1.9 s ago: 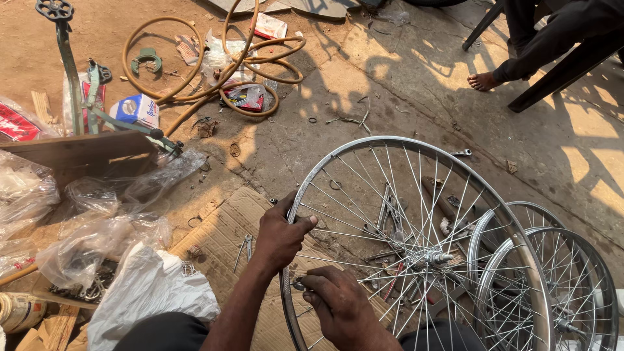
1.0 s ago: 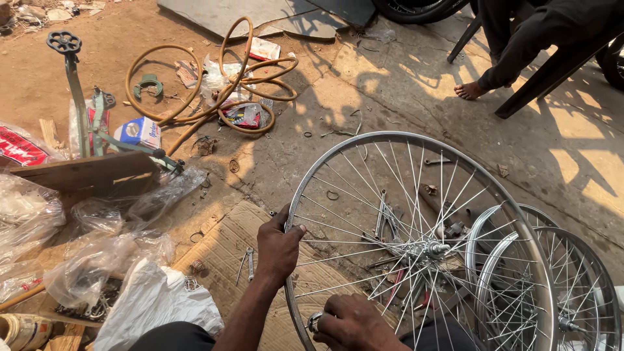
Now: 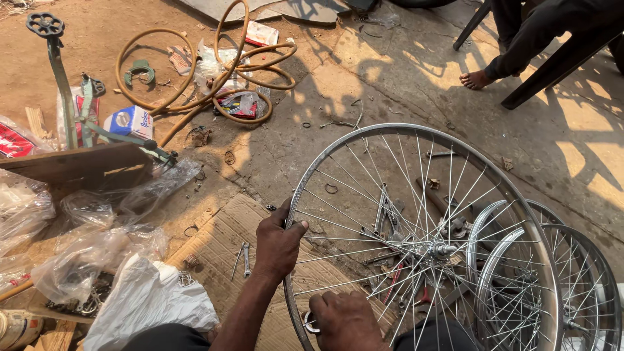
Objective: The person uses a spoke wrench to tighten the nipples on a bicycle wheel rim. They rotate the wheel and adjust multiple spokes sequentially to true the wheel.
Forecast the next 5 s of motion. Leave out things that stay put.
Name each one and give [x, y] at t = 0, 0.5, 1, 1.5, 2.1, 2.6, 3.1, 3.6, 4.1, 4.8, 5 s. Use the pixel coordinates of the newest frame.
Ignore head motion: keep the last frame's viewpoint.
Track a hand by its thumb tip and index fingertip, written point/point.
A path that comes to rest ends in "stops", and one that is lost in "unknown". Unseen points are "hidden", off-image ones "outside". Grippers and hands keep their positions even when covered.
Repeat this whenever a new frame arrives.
small round metal spoke wrench: [312, 322] [313, 321] [305, 320] [323, 306] [334, 307] [326, 317] [323, 320] [318, 322] [337, 311] [301, 292] [301, 295]
left hand: [306, 222]/[296, 196] [302, 223]/[293, 199] [299, 228]/[285, 204] [301, 224]/[288, 203] [310, 219]/[296, 200] [315, 220]/[299, 194] [305, 224]/[296, 202] [303, 220]/[294, 195] [302, 221]/[292, 197] [301, 221]/[290, 196] [302, 218]/[286, 199]
right hand: [328, 326]/[322, 311] [313, 333]/[313, 316] [301, 325]/[300, 300] [327, 310]/[327, 303] [336, 317]/[337, 303] [328, 321]/[328, 306] [322, 336]/[324, 325] [326, 323]/[323, 311] [332, 310]/[340, 310] [302, 289]/[300, 286] [304, 312]/[302, 300]

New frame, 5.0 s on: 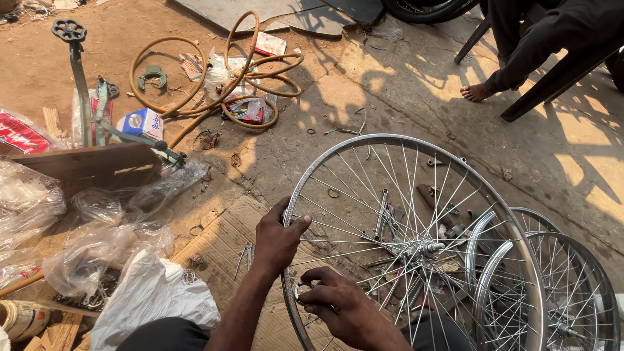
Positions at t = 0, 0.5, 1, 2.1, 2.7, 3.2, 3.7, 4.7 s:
silver spoked bicycle wheel: [416, 250] [418, 251] [419, 255] [418, 254] [415, 252] [418, 255] [424, 259] [430, 259]
small round metal spoke wrench: [303, 292] [301, 305] [298, 305] [303, 307] [301, 307] [303, 306] [320, 304] [323, 336]
right hand: [306, 310]/[304, 297] [302, 309]/[305, 296] [298, 322]/[301, 307] [304, 327]/[309, 312] [302, 319]/[299, 294] [314, 312]/[316, 308] [324, 309]/[326, 304] [329, 336]/[323, 326]

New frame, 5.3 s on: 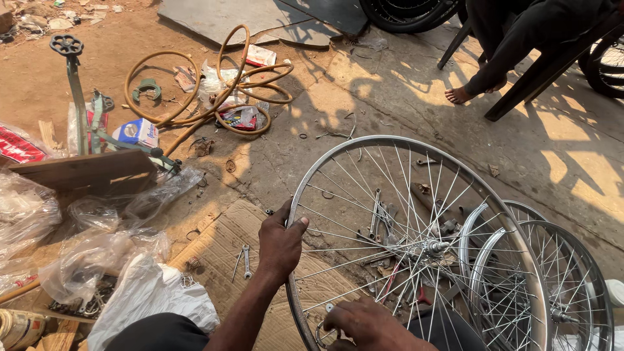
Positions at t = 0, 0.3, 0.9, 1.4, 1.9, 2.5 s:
small round metal spoke wrench: [326, 333] [318, 339] [327, 340] [326, 335] [337, 264] [296, 300]
right hand: [331, 341]/[333, 329] [319, 339]/[322, 326] [325, 340]/[340, 334] [331, 335]/[323, 323] [342, 280]/[343, 270] [298, 312]/[296, 305]

